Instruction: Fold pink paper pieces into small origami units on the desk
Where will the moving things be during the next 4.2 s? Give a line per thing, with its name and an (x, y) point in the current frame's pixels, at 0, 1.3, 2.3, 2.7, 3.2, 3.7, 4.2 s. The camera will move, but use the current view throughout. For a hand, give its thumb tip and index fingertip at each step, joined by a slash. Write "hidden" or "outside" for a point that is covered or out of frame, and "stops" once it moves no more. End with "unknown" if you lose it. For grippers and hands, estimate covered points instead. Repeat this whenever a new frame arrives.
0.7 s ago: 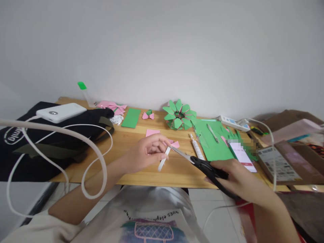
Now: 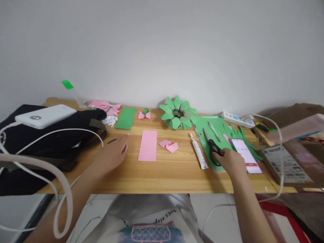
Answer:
left hand: (125, 149)/(131, 139) (162, 150)/(171, 146) (167, 161)/(170, 152) (167, 160)/(171, 149) (167, 160)/(172, 147) (166, 155)/(169, 150) (166, 155)/(168, 151)
right hand: (216, 152)/(220, 156) (174, 153)/(173, 156) (177, 146)/(172, 138) (177, 145)/(173, 138) (177, 147)/(175, 137) stops

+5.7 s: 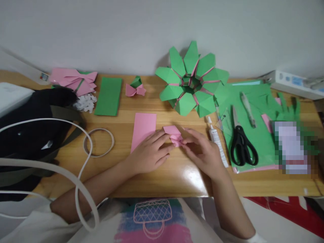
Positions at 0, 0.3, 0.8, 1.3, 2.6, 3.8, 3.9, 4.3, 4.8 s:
small white piece of tape: hidden hidden hidden hidden hidden (181, 134) (181, 136) (176, 138) hidden
left hand: (169, 154)/(176, 147) (168, 154)/(176, 146) (168, 154)/(175, 147) (168, 154)/(174, 147) (167, 153)/(174, 146) (169, 153)/(174, 141) stops
right hand: (184, 145)/(183, 129) (185, 146)/(184, 130) (184, 145)/(183, 130) (184, 145)/(181, 131) (184, 144)/(180, 129) (183, 145)/(183, 136) (185, 142)/(183, 140) (182, 139)/(180, 142) (180, 137)/(180, 142)

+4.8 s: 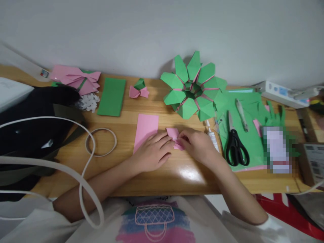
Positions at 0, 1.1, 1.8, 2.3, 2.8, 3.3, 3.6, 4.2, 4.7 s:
folded pink origami unit: (174, 138) (175, 137) (175, 138) (174, 138) (174, 138) (173, 140) (173, 144) (177, 190) (187, 223)
small white piece of tape: hidden hidden (174, 139) (174, 139) (174, 139) (174, 139) (174, 149) (173, 193) (185, 226)
left hand: (170, 153)/(174, 144) (170, 153)/(174, 144) (170, 152)/(174, 145) (169, 150)/(174, 143) (168, 150)/(175, 143) (166, 148)/(174, 146) (158, 142)/(160, 137) (169, 193)/(169, 164) (184, 223)/(179, 181)
right hand: (180, 139)/(181, 143) (179, 137)/(184, 143) (185, 144)/(176, 140) (182, 144)/(174, 140) (183, 143)/(174, 140) (176, 139)/(179, 142) (174, 153)/(180, 151) (186, 200)/(189, 171) (202, 231)/(211, 189)

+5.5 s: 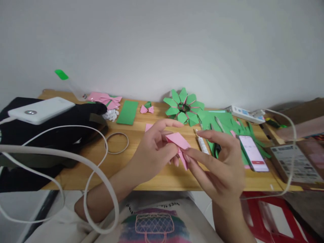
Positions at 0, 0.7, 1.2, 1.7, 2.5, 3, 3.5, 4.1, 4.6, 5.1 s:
folded pink origami unit: (180, 147) (179, 128) (170, 107) (164, 103) (163, 106) (166, 107) (159, 114) (128, 137) (129, 136) (151, 105)
left hand: (178, 148)/(183, 129) (179, 131)/(185, 109) (171, 109)/(173, 88) (165, 106)/(167, 83) (165, 108)/(167, 87) (164, 110)/(167, 89) (153, 117)/(159, 99) (125, 135)/(126, 129) (124, 134)/(126, 126) (146, 104)/(145, 97)
right hand: (191, 153)/(185, 152) (190, 136)/(184, 133) (181, 118)/(175, 114) (176, 113)/(171, 110) (175, 112)/(167, 111) (174, 108)/(172, 109) (184, 106)/(184, 101) (124, 109)/(125, 104) (106, 107)/(107, 106) (168, 112)/(164, 100)

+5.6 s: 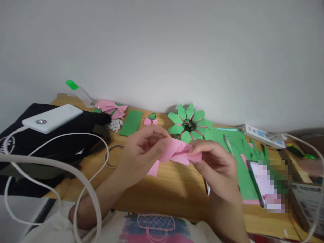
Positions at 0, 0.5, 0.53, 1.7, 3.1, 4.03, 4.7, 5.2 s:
folded pink origami unit: (180, 152) (178, 152) (178, 152) (185, 140) (180, 149) (180, 147) (183, 141) (180, 142)
left hand: (171, 139)/(169, 142) (175, 144)/(181, 145) (175, 144)/(182, 145) (180, 138)/(181, 145) (189, 145)/(180, 150) (183, 142)/(181, 152) (180, 140)/(177, 150) (178, 138)/(178, 148)
right hand: (191, 156)/(190, 156) (188, 151)/(190, 140) (188, 150)/(190, 140) (191, 142)/(185, 143) (186, 140)/(186, 146) (184, 140)/(186, 144) (186, 141)/(187, 136) (186, 143)/(181, 135)

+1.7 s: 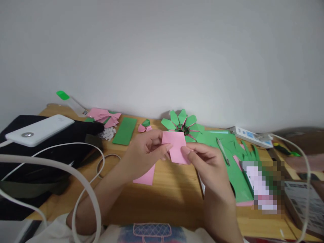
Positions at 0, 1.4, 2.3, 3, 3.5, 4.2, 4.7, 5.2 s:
folded pink origami unit: (176, 146) (171, 156) (172, 153) (175, 147) (171, 148) (170, 149) (171, 151) (170, 149)
left hand: (171, 145)/(172, 151) (179, 151)/(171, 157) (175, 148)/(173, 159) (172, 146)/(170, 156) (170, 145)/(170, 154) (175, 151)/(174, 157) (172, 150)/(171, 143) (172, 148)/(168, 141)
right hand: (181, 149)/(176, 150) (177, 147)/(178, 152) (176, 147)/(177, 150) (178, 147)/(178, 143) (177, 150)/(171, 142) (182, 156)/(171, 150) (175, 143)/(172, 151) (176, 142)/(176, 152)

